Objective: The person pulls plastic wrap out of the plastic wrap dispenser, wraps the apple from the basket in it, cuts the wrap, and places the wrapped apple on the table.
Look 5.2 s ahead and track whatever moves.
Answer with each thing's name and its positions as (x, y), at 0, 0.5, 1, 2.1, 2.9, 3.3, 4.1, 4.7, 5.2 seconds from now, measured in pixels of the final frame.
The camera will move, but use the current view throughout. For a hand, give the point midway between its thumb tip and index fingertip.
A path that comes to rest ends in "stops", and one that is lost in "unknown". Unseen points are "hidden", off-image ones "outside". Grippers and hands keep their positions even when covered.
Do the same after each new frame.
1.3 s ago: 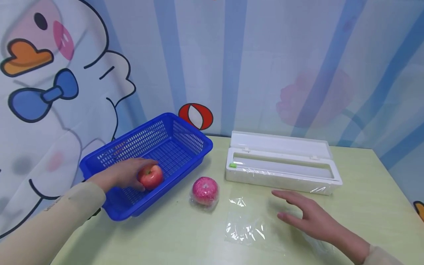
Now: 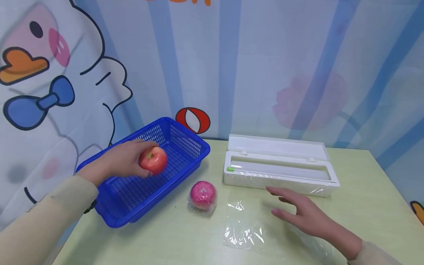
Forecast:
red apple: (154, 160) (180, 161) (217, 170) (249, 185) (255, 185) (257, 182) (271, 191) (280, 202) (278, 205)
left hand: (160, 160) (184, 159) (217, 169) (245, 183) (251, 180) (249, 178) (266, 187) (275, 199) (273, 201)
right hand: (266, 194) (254, 189) (249, 181) (250, 178) (253, 178) (257, 177) (272, 182) (280, 197) (277, 201)

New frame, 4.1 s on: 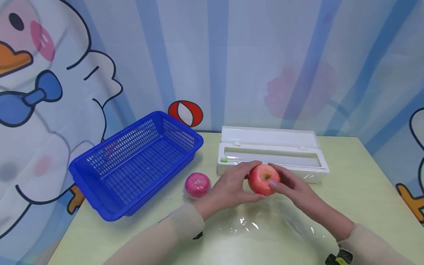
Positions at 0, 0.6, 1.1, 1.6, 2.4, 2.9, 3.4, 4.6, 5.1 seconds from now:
red apple: (264, 180) (273, 191) (271, 193) stops
clear plastic wrap sheet: (266, 211) (266, 211) (266, 211) (266, 211) (266, 211) (266, 211) (270, 214) (271, 208) (273, 204)
left hand: (259, 176) (268, 187) (266, 190) (264, 190) (241, 210) (225, 224) (219, 220) (228, 205) (231, 191)
right hand: (265, 172) (272, 186) (270, 189) (269, 190) (286, 212) (291, 237) (294, 239) (293, 235) (300, 220)

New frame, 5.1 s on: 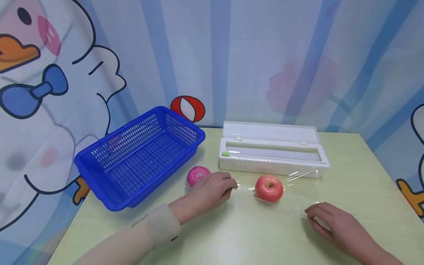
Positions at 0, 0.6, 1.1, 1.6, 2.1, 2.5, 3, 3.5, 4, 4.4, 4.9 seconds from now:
clear plastic wrap sheet: (272, 193) (271, 186) (271, 184) (276, 185) (276, 186) (274, 185) (272, 186) (272, 183) (272, 182) stops
left hand: (232, 185) (232, 175) (240, 174) (265, 180) (265, 179) (266, 178) (262, 174) (261, 185) stops
right hand: (300, 214) (298, 188) (294, 187) (295, 187) (296, 186) (276, 189) (273, 190) (272, 189) (272, 188) (266, 183) (264, 179)

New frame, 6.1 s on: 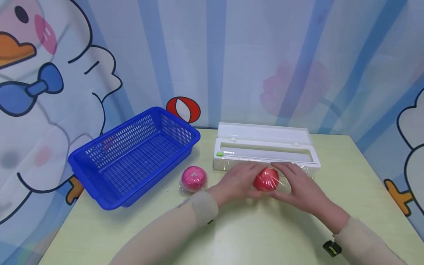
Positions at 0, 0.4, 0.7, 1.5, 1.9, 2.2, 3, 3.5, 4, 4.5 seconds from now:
red apple: (266, 180) (266, 176) (266, 174) (271, 168) (272, 166) (271, 165) (270, 160) (269, 157) (269, 153) (270, 152)
clear plastic wrap sheet: (268, 175) (267, 173) (267, 171) (272, 165) (273, 163) (272, 163) (271, 159) (270, 156) (270, 151) (270, 151)
left hand: (262, 178) (262, 175) (261, 171) (261, 169) (264, 163) (265, 162) (266, 159) (266, 156) (265, 151) (266, 148)
right hand: (264, 176) (264, 175) (264, 173) (266, 165) (267, 162) (266, 160) (271, 159) (269, 160) (265, 154) (265, 151)

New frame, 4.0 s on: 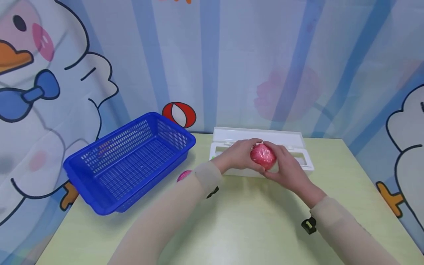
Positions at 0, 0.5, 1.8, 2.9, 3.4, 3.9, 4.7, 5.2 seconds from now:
red apple: (263, 156) (264, 155) (270, 115) (278, 94) (284, 101) (288, 149) (275, 207) (270, 214)
clear plastic wrap sheet: (264, 155) (264, 154) (269, 120) (275, 103) (281, 107) (286, 147) (269, 195) (261, 198)
left hand: (260, 155) (260, 151) (267, 117) (272, 99) (278, 106) (282, 152) (269, 202) (257, 205)
right hand: (259, 157) (259, 154) (267, 118) (274, 103) (281, 110) (284, 153) (269, 202) (265, 209)

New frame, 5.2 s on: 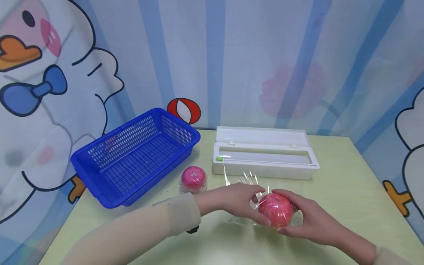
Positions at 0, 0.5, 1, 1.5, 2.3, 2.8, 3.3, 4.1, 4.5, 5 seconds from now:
red apple: (275, 211) (273, 211) (270, 210) (271, 209) (274, 211) (273, 212) (272, 211) (268, 200) (267, 195) (267, 191)
clear plastic wrap sheet: (266, 194) (263, 194) (264, 194) (267, 188) (269, 189) (273, 195) (274, 194) (271, 190) (268, 185) (267, 184)
left hand: (262, 201) (241, 200) (233, 197) (262, 204) (268, 202) (265, 204) (266, 206) (262, 196) (263, 193) (263, 188)
right hand: (270, 205) (268, 205) (265, 205) (264, 203) (276, 207) (289, 219) (303, 221) (279, 188) (267, 194) (264, 188)

